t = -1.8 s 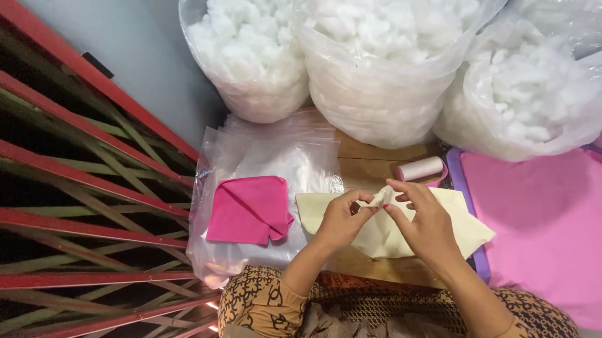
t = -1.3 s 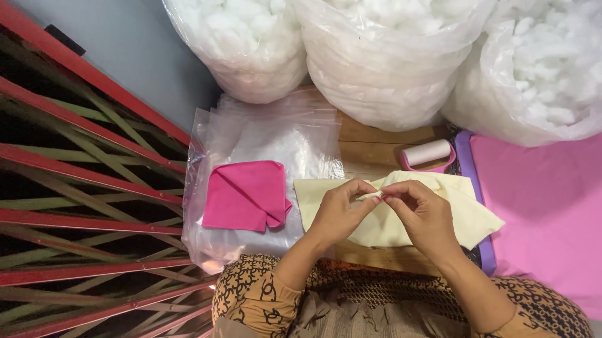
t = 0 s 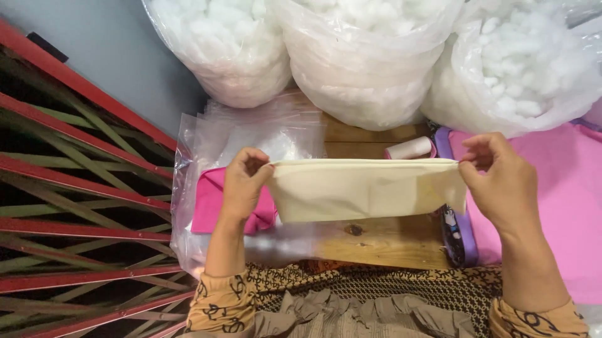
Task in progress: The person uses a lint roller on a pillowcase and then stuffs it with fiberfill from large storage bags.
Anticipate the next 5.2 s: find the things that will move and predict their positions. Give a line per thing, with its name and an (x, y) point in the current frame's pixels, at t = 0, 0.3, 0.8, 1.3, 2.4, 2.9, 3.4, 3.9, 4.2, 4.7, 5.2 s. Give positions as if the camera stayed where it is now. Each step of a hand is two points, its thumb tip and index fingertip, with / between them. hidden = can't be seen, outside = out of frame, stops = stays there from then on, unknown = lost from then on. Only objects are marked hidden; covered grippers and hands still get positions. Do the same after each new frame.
cream pillowcase: (367, 188) (361, 189) (350, 182) (340, 97) (363, 181) (399, 178) (358, 188) (372, 182) (381, 177) (366, 176) (364, 177)
left hand: (271, 171)/(267, 162) (260, 174)/(263, 172) (252, 156)/(250, 155) (154, 64)/(156, 59) (262, 158)/(281, 159) (303, 193)/(306, 192) (252, 149)/(272, 148) (284, 169)/(288, 160) (309, 190)/(293, 178) (269, 159)/(274, 158) (278, 170)/(287, 167)
right hand: (465, 167)/(465, 147) (473, 164)/(458, 147) (438, 168)/(443, 163) (515, 30)/(519, 39) (466, 168)/(452, 168) (522, 148)/(472, 142) (438, 179)/(441, 172) (460, 153)/(448, 149) (469, 144)/(446, 138) (451, 171)/(446, 162) (449, 158)/(441, 147)

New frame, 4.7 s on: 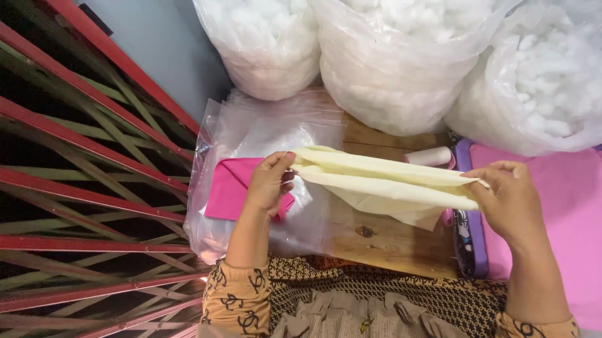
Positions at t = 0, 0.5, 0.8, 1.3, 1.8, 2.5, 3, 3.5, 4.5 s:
cream pillowcase: (386, 185) (383, 186) (382, 191) (398, 187) (372, 187) (396, 190) (381, 184) (383, 190) (393, 195)
left hand: (290, 158)/(295, 158) (297, 170)/(306, 168) (296, 171)/(312, 173) (309, 200)/(308, 182) (284, 161)/(301, 163) (289, 190)/(295, 185) (305, 186)/(306, 160) (296, 184)/(297, 179) (324, 205)/(326, 169)
right hand: (471, 188)/(466, 179) (471, 175)/(464, 164) (476, 177)/(473, 172) (494, 169)/(473, 158) (447, 192)/(449, 181) (492, 167)/(473, 158) (452, 191)/(454, 179) (478, 179)/(466, 167) (448, 202)/(451, 174)

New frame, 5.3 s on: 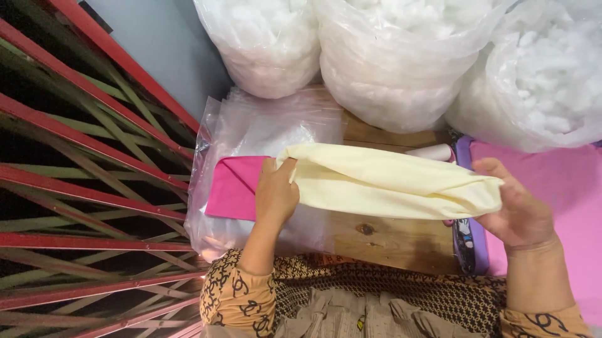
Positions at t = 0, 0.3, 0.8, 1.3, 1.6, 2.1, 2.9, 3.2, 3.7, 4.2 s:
cream pillowcase: (388, 182) (380, 189) (395, 193) (393, 180) (387, 192) (384, 195) (383, 192) (410, 191) (375, 201) (375, 209)
left hand: (290, 185)/(295, 163) (311, 200)/(307, 173) (324, 204)/(329, 170) (263, 169)/(281, 140) (297, 190)/(306, 191) (306, 216)/(312, 169) (279, 174)/(283, 168) (295, 191)/(301, 187) (301, 215)/(311, 177) (330, 205)/(326, 191)
right hand: (496, 199)/(473, 168) (454, 193)/(460, 187) (478, 171)/(467, 165) (504, 184)/(496, 166) (461, 192)/(455, 191) (437, 221)/(444, 193) (482, 181)/(466, 174) (516, 170)/(501, 167) (433, 213)/(436, 176) (417, 210)/(422, 180)

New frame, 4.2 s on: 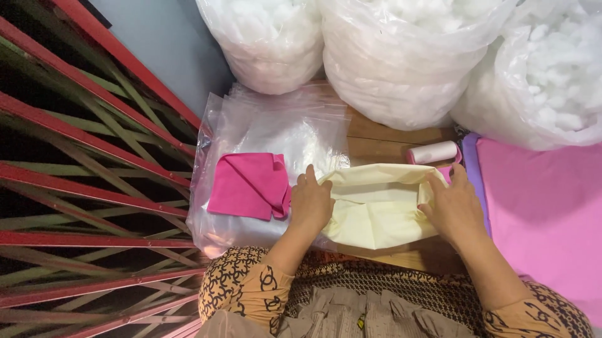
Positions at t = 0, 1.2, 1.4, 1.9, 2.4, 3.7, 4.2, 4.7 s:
cream pillowcase: (378, 205) (372, 208) (370, 209) (371, 209) (373, 211) (379, 210) (378, 188) (395, 182)
left hand: (332, 201)/(328, 186) (349, 215)/(349, 187) (345, 223)/(345, 186) (326, 207)/(328, 205) (349, 205)/(343, 197) (327, 202)/(328, 200) (302, 170)/(311, 166) (303, 189)/(308, 166)
right hand: (421, 207)/(427, 176) (397, 221)/(390, 187) (400, 230)/(390, 184) (411, 223)/(406, 193) (401, 214)/(400, 186) (433, 214)/(439, 203) (458, 209)/(453, 207) (484, 182)/(480, 176)

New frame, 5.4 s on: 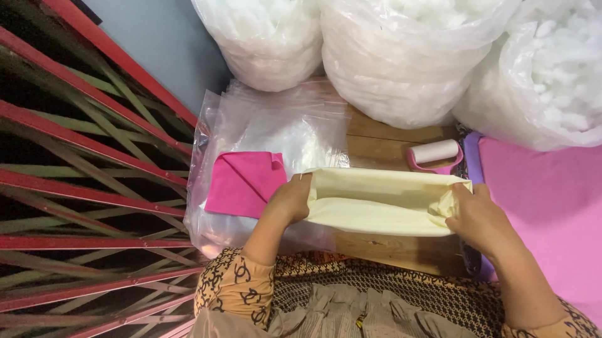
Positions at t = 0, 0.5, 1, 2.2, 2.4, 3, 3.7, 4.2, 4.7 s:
cream pillowcase: (384, 201) (376, 198) (375, 199) (380, 202) (382, 201) (406, 196) stops
left hand: (298, 205)/(309, 179) (329, 188)/(331, 179) (351, 205)/(348, 190) (364, 211)/(355, 182) (368, 221)/(359, 183) (415, 146)/(418, 100) (393, 19)/(390, 8) outside outside
right hand: (454, 223)/(455, 189) (418, 199)/(419, 180) (394, 217)/(389, 192) (388, 219)/(391, 181) (392, 223)/(394, 187) (427, 153)/(436, 108) (434, 17)/outside outside outside

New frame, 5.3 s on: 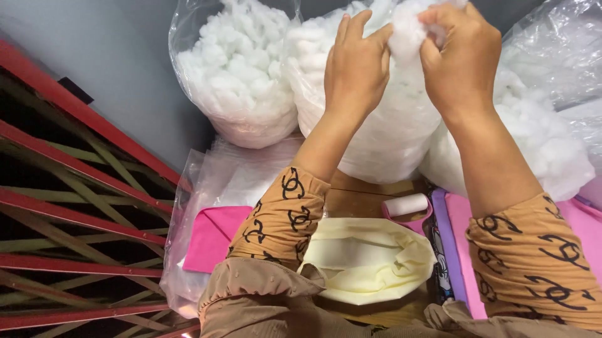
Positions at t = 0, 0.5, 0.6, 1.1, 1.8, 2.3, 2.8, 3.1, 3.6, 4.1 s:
clump of white fiberfill: (414, 28) (402, 13) (397, 14) (444, 21) (412, 18) (397, 74) (418, 32) (382, 64) outside (399, 132)
left hand: (384, 49)/(389, 33) (381, 11)/(392, 9) (388, 12)/(390, 10) (368, 55)/(370, 30) (354, 40)/(368, 10) (385, 82)/(377, 53) (359, 83)/(358, 35) (360, 83)/(359, 78) (358, 25)/outside (315, 141)/(336, 134)
right hand: (433, 43)/(423, 20) (397, 56)/(396, 30) (397, 52)/(393, 29) (438, 56)/(439, 11) (431, 22)/(439, 10) (409, 84)/(399, 69) (398, 48)/(401, 23) (379, 88)/(379, 61) outside (418, 117)/(419, 96)

